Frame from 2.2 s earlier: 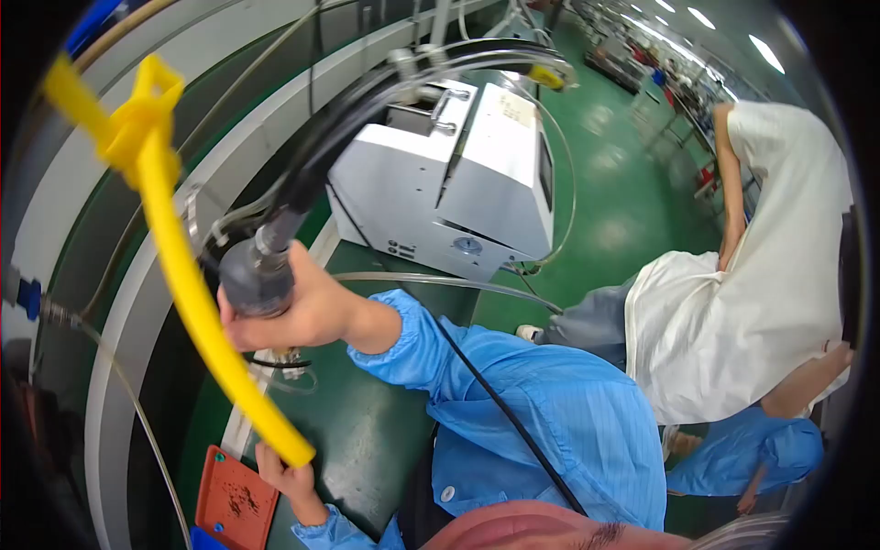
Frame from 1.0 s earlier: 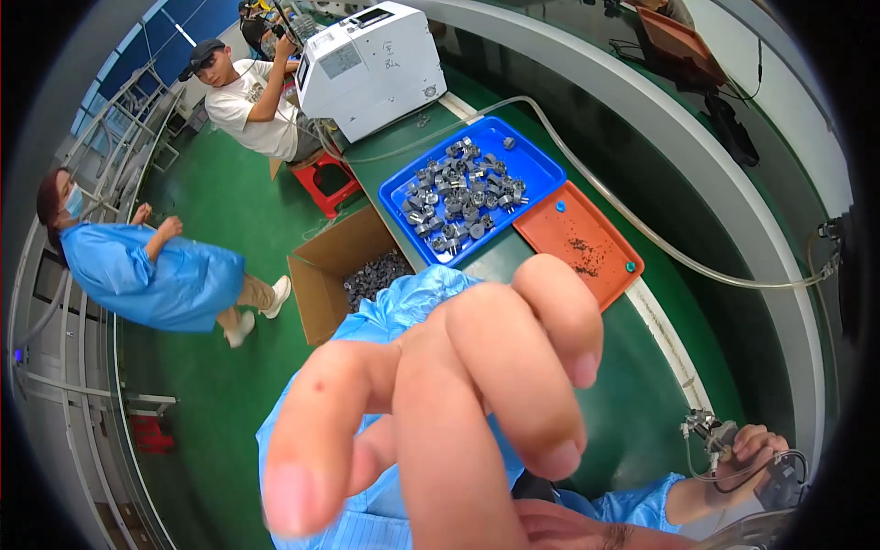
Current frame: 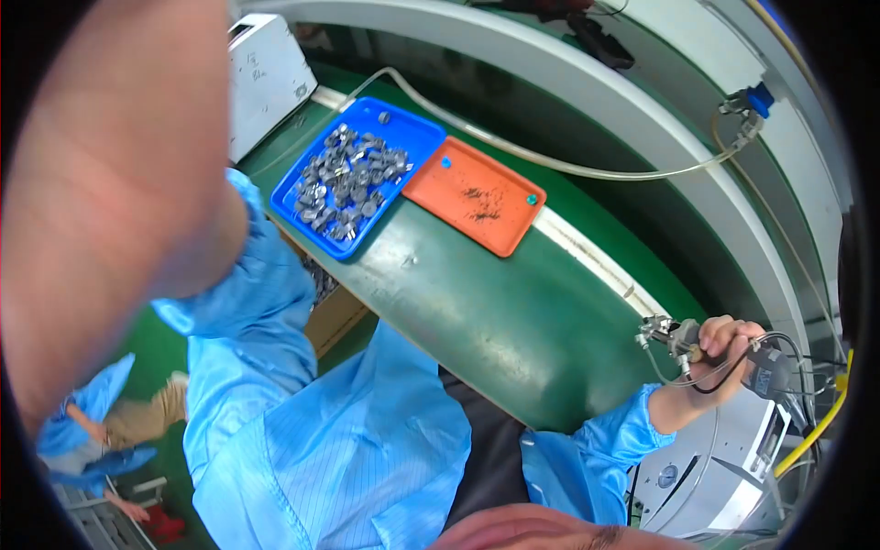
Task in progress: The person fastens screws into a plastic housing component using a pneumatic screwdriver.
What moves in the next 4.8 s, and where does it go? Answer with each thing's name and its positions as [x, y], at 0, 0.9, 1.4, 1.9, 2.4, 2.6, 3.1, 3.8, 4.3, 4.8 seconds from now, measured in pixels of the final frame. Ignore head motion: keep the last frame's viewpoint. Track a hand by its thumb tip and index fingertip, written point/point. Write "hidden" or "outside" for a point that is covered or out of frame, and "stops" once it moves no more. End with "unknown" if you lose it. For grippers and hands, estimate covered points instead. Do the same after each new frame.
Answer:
pneumatic screwdriver: [722, 351] [725, 362] [731, 356] [725, 355] [725, 358] [725, 350] [721, 335] [710, 335] [684, 345] [672, 330]
small dark plastic housing: hidden hidden hidden hidden hidden hidden hidden [571, 302] [574, 326] [574, 327]
left hand: [136, 376]/[79, 327] [114, 319]/[89, 282] [172, 222]/[175, 183] [190, 227]/[206, 198] [417, 165]/[417, 161] [435, 121]/[445, 102] [388, 80]/[388, 68] [569, 308]/[578, 293] [566, 336]/[581, 321] [565, 334]/[571, 328]
right hand: [742, 342]/[742, 327] [745, 353]/[744, 338] [748, 346]/[749, 330] [750, 357]/[749, 336] [738, 361]/[741, 338] [737, 364]/[743, 346] [728, 350]/[735, 343] [722, 350]/[740, 325] [689, 370]/[710, 342] [684, 362]/[698, 331]

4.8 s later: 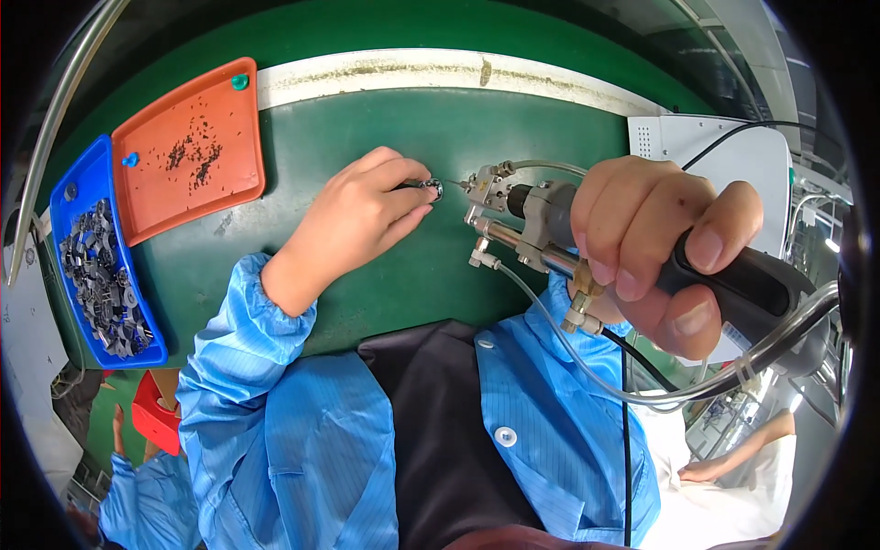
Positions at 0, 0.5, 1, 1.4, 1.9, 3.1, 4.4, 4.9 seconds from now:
pneumatic screwdriver: [635, 241] [613, 233] [602, 239] [603, 242] [599, 244] [636, 277] [690, 249] [662, 254]
right hand: [684, 340]/[713, 257] [667, 331]/[679, 263] [658, 346]/[672, 274] [658, 349]/[670, 281] [658, 354]/[669, 282] [725, 403]/[737, 316] [782, 348]/[803, 252] [759, 375]/[764, 283]

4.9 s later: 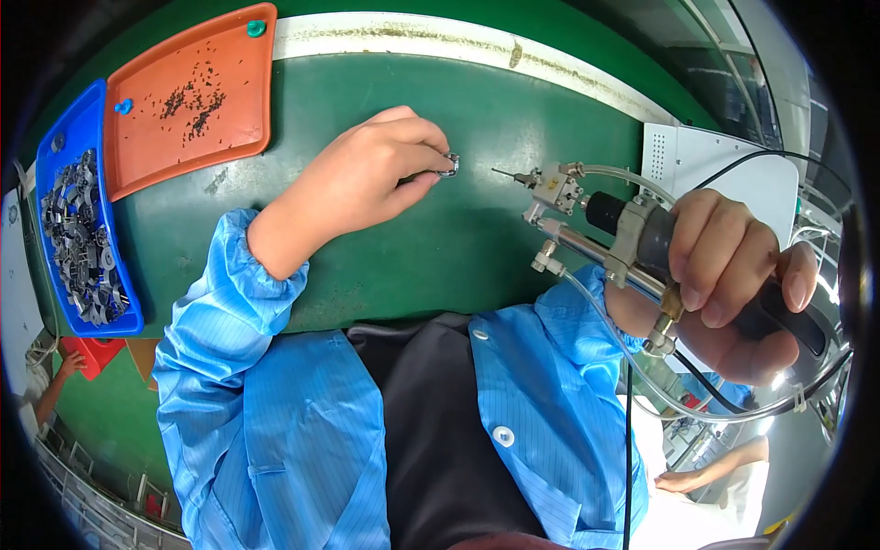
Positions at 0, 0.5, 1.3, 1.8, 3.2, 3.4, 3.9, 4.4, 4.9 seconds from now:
pneumatic screwdriver: [701, 258] [695, 297] [708, 301] [720, 251] [693, 257] [673, 251] [658, 247] [642, 243] [620, 247]
left hand: [428, 176]/[445, 165] [451, 196]/[463, 181] [474, 189]/[483, 179] [156, 91]/[155, 74] [422, 179]/[439, 164] stops
right hand: [776, 382]/[793, 297] [750, 446]/[775, 381] [774, 430]/[799, 356] [798, 341]/[792, 267] [782, 392]/[805, 284] [760, 442]/[772, 327] unknown

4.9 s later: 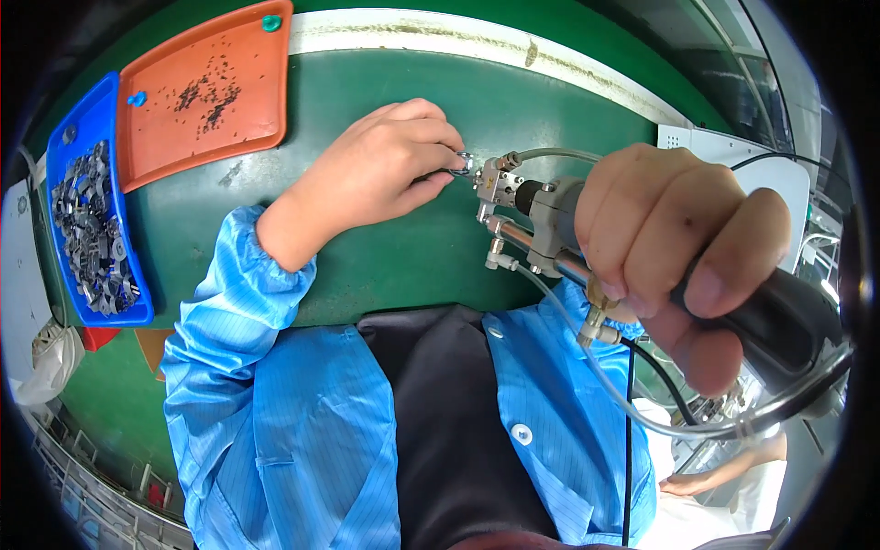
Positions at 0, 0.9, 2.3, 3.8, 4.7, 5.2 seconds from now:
pneumatic screwdriver: [638, 247] [762, 344] [761, 258] [808, 286] [791, 238] [781, 239]
left hand: [441, 174]/[453, 162] [448, 176]/[458, 165] [78, 216]/[65, 209] [412, 220]/[382, 228] outside [408, 52]/[407, 25]

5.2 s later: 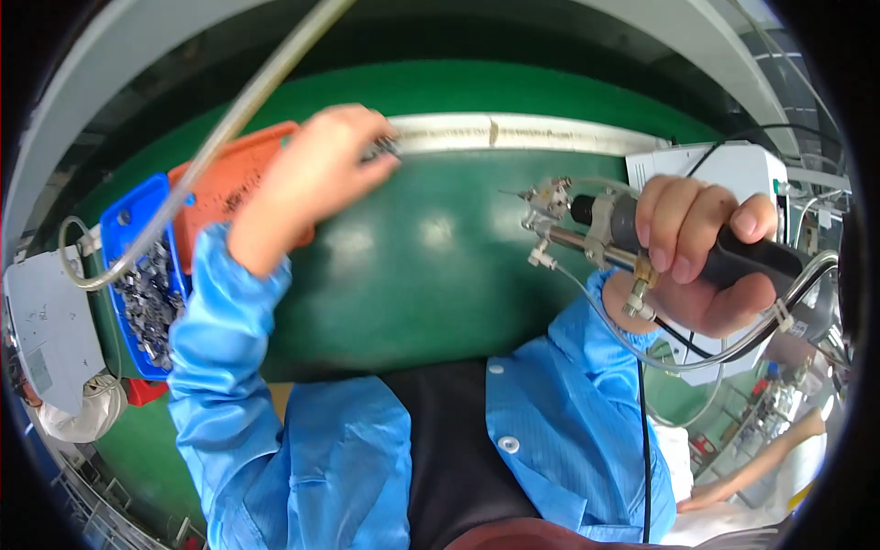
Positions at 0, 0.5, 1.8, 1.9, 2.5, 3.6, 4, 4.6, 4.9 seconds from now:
pneumatic screwdriver: [677, 239] [613, 254] [579, 248] [578, 250] [548, 241] [583, 263] [618, 271] [628, 294] [642, 246]
small dark plastic housing: [381, 148] [454, 223] [455, 226] [457, 226] [449, 224] [464, 224] [450, 228] stops
left hand: [390, 159]/[385, 136] [448, 250]/[451, 230] [443, 242]/[451, 229] [444, 241]/[452, 229] [447, 239]/[454, 229] [450, 237]/[453, 227] [457, 243]/[456, 225] [397, 226]/[401, 223] [227, 192]/[225, 181]
right hand: [760, 329]/[750, 215] [693, 348]/[663, 257] [647, 357]/[621, 275] [644, 359]/[619, 275] [649, 300]/[605, 201] [675, 365]/[638, 278] [714, 383]/[687, 301] [700, 418]/[711, 331] [736, 325]/[716, 238]

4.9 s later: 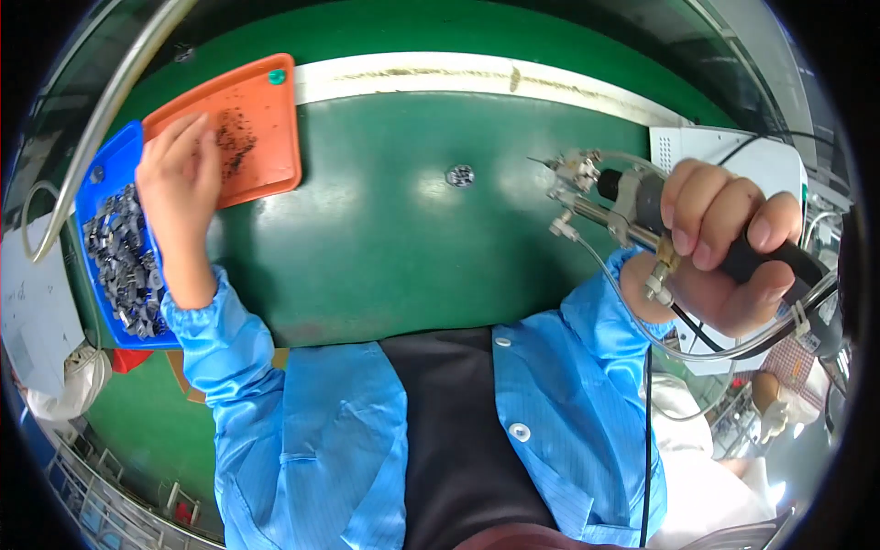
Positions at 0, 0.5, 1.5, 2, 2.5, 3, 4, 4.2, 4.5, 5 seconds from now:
pneumatic screwdriver: [698, 223] [692, 229] [613, 221] [616, 223] [586, 227] [774, 372] [732, 216] [737, 233] [714, 217] [655, 222]
small dark plastic housing: [459, 176] [459, 176] [456, 178] [462, 176] [462, 176] [468, 174] [145, 162] [108, 169] stops
small dark plastic housing: [184, 52] [184, 52] [184, 52] [184, 52] [184, 52] [184, 52] [184, 52] [280, 61] [442, 113] [467, 175]
left hand: [205, 130]/[204, 119] [435, 189]/[450, 170] [443, 190]/[455, 177] [445, 190]/[458, 177] [449, 186]/[456, 176] [452, 187]/[462, 176] [162, 105]/[153, 91] outside [446, 124]/[436, 105] [453, 195]/[459, 181]
right hand: [782, 330]/[779, 233] [781, 364]/[791, 234] [722, 385]/[698, 265] [713, 403]/[696, 281] [640, 365]/[630, 245] unknown

